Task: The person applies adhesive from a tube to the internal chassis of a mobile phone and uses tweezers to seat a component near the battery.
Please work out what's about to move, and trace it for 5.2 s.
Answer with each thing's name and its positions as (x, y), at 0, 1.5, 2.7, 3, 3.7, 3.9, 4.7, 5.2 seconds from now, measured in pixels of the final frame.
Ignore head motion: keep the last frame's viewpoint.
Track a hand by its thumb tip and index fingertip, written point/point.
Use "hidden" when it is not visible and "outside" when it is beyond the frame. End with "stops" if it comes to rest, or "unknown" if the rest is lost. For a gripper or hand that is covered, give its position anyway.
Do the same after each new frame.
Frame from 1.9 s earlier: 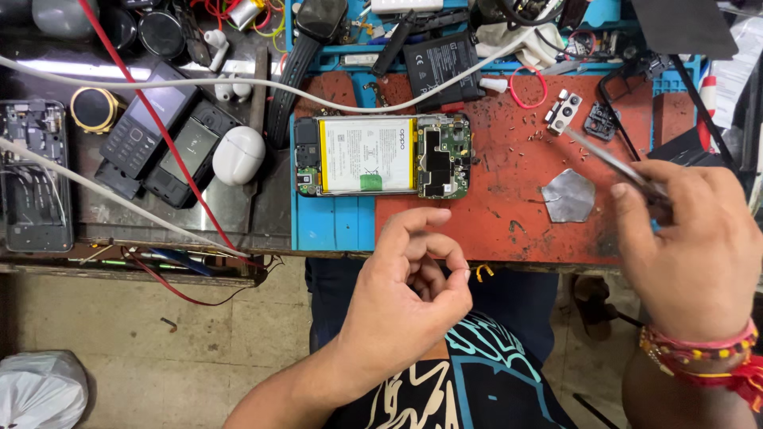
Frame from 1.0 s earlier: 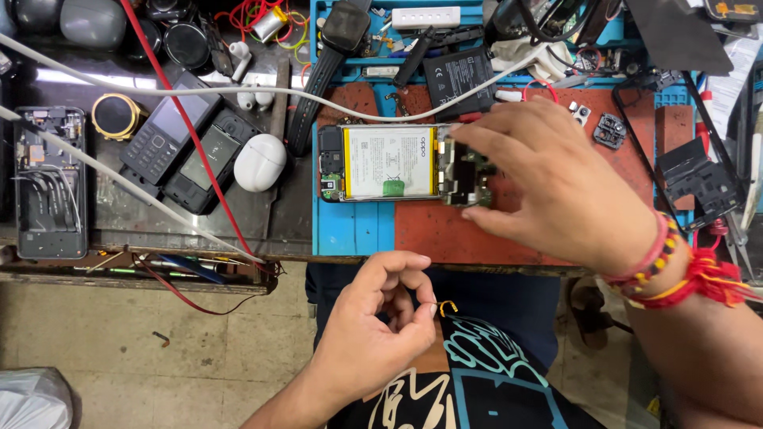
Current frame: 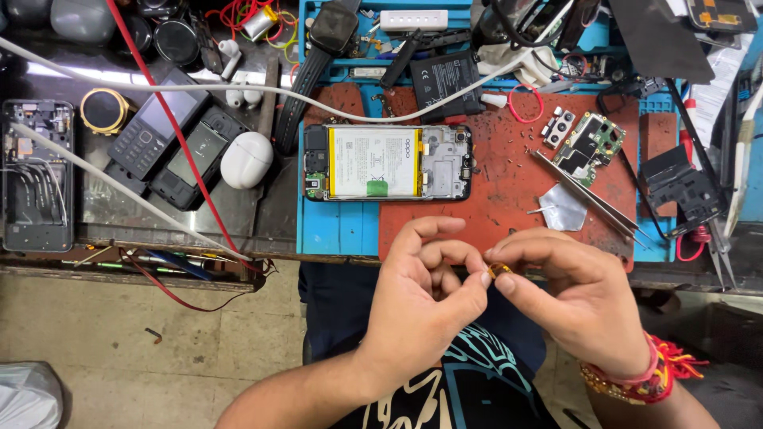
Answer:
opened Oppo phone with battery: (387, 162) (405, 155) (454, 232) (452, 231) (470, 228) (460, 228) (449, 232) (449, 232)
small curved orange flex cable: (498, 269) (593, 277) (514, 212) (494, 196) stops
left hand: (484, 280)/(460, 226) (354, 180)/(385, 124) (401, 283)/(440, 234) (403, 292)/(438, 239) (436, 271)/(452, 240) (432, 272)/(441, 238) (419, 327)/(423, 316) (410, 326)/(416, 312)
right hand: (505, 283)/(498, 260) (588, 276)/(581, 276) (519, 205)/(521, 201) (515, 199)/(512, 192) (712, 295)/(709, 294) (762, 297)/(760, 295) (734, 69)/outside (744, 73)/outside

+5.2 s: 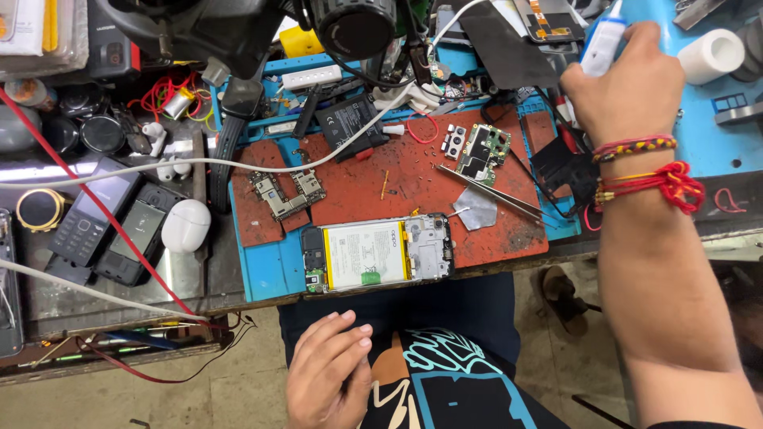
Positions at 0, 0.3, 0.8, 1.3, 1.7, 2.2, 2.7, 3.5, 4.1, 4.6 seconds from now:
blue and white adhesive tube: (602, 45) (635, 26) (493, 347) (462, 350) (538, 317) (537, 263) (539, 256) (534, 256) (574, 247) (750, 258)
left hand: (363, 354)/(363, 340) (369, 356)/(369, 343) (456, 411)/(439, 331) (444, 389)/(429, 337) (442, 373)/(425, 314) (434, 372)/(440, 354) stops
right hand: (586, 72)/(629, 39) (635, 60)/(667, 30) (550, 351)/(512, 321) (501, 361)/(497, 296) (563, 340)/(582, 300) (556, 270)/(568, 252) (569, 259)/(574, 248) (567, 264)/(571, 253) (590, 262)/(601, 242) outside

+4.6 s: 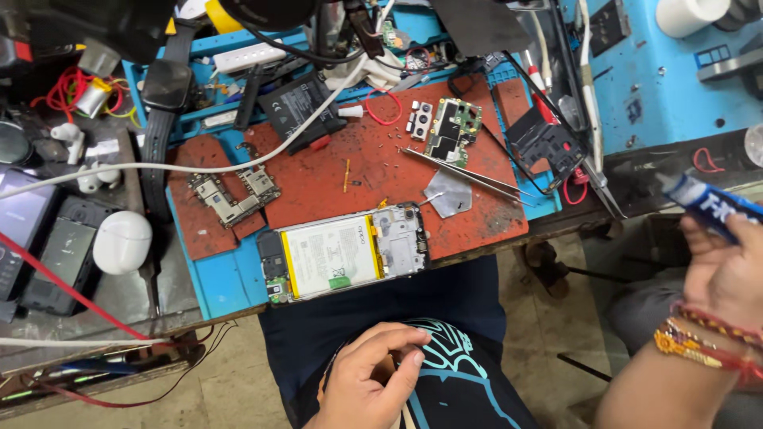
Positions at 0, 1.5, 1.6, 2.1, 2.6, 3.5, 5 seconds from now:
blue and white adhesive tube: (718, 206) (700, 159) (692, 157) (692, 157) (692, 157) (692, 157) hidden
flat metal pry blade: hidden hidden (715, 206) (625, 192) (620, 179) (512, 379) (506, 255)
left hand: (415, 358)/(421, 339) (419, 361)/(424, 340) (418, 361)/(423, 341) (413, 365)/(418, 344) (413, 368)/(418, 348) (469, 390)/(475, 368) (385, 311)/(368, 235)
right hand: (736, 219)/(739, 211) (693, 194)/(694, 171) (691, 188)/(699, 173) (616, 178)/(629, 173) (645, 186)/(656, 178) (507, 392)/(500, 368) (479, 251)/(494, 234)

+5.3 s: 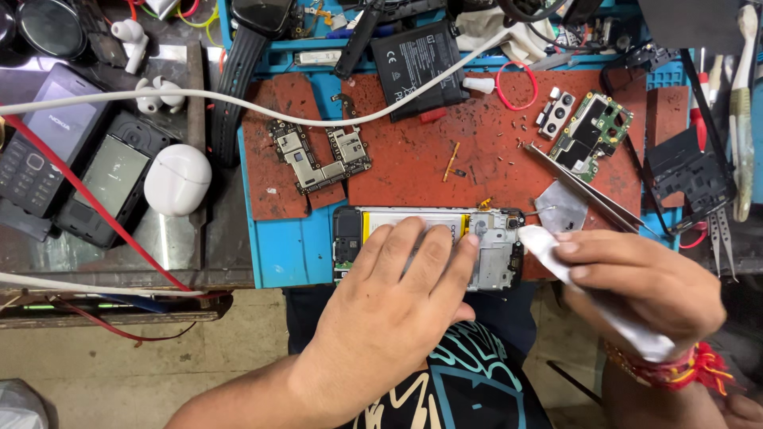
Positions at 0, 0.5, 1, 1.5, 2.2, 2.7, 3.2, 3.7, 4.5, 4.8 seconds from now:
flat metal pry blade: (595, 293) (537, 277) (537, 277) (563, 285) (630, 295) (550, 294) (534, 283) (606, 303) (642, 320) (539, 290)
left hand: (471, 317)/(467, 238) (446, 296)/(460, 236) (442, 289)/(461, 235) (442, 288)/(462, 234) (442, 296)/(464, 234) (443, 295)/(463, 234) (443, 290)/(461, 234) (442, 292)/(463, 234) (442, 298)/(465, 236) (444, 299)/(463, 236)
right hand: (563, 270)/(582, 261) (534, 279)/(526, 253) (530, 276)/(525, 253) (540, 270)/(549, 254) (600, 273)/(623, 265) (519, 274)/(535, 258) (503, 264)/(515, 245) (566, 278)/(592, 259) (593, 284)/(621, 278) (513, 273)/(527, 260)

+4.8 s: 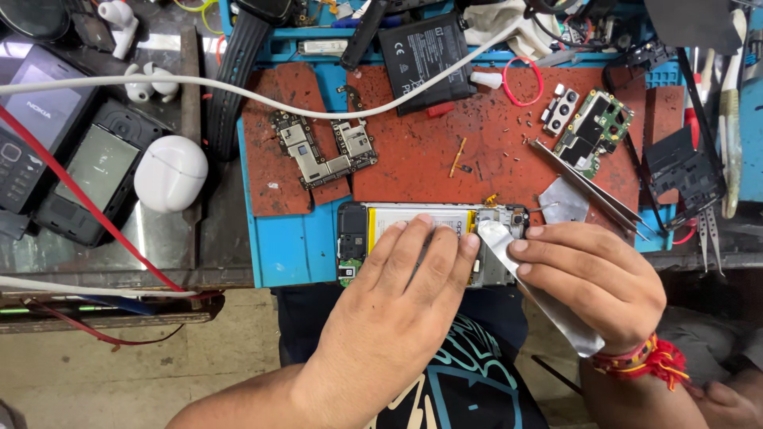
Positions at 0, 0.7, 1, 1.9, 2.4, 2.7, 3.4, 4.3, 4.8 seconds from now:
flat metal pry blade: (540, 288) (550, 267) (551, 270) (692, 304) (650, 295) (669, 269) (665, 253) (557, 250) (483, 267)
left hand: (445, 298)/(465, 234) (444, 292)/(465, 232) (445, 291)/(466, 232) (441, 300)/(468, 235) (441, 299)/(469, 234) (439, 300)/(468, 232) (442, 300)/(470, 231) (495, 333)/(505, 264) (489, 270)/(485, 251)
right hand: (513, 271)/(528, 259) (538, 269)/(531, 247) (533, 270)/(529, 245) (649, 265)/(668, 272) (617, 264)/(632, 263) (630, 248)/(646, 246) (649, 263)/(658, 246) (557, 284)/(551, 242) (529, 342)/(518, 309)

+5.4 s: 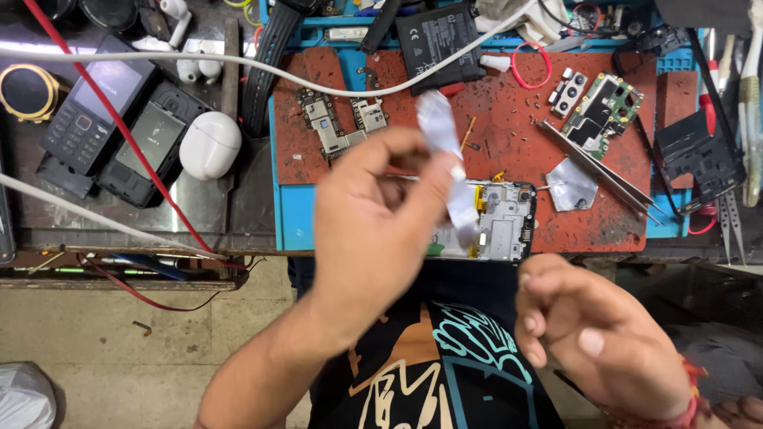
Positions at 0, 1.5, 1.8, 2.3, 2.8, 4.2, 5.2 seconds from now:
blue and white adhesive tube: outside outside outside outside outside (749, 375) (672, 393)
flat metal pry blade: (448, 169) (446, 89) (424, 94) stops
left hand: (449, 163)/(443, 146) (445, 90)/(417, 26) (446, 145)/(438, 94) (495, 261)/(507, 195) (492, 284)/(495, 218) (546, 356)/(552, 263) (601, 424)/(612, 369)
right hand: (584, 342)/(535, 285) outside outside outside outside (749, 323)/(749, 290) (704, 408)/(659, 353)

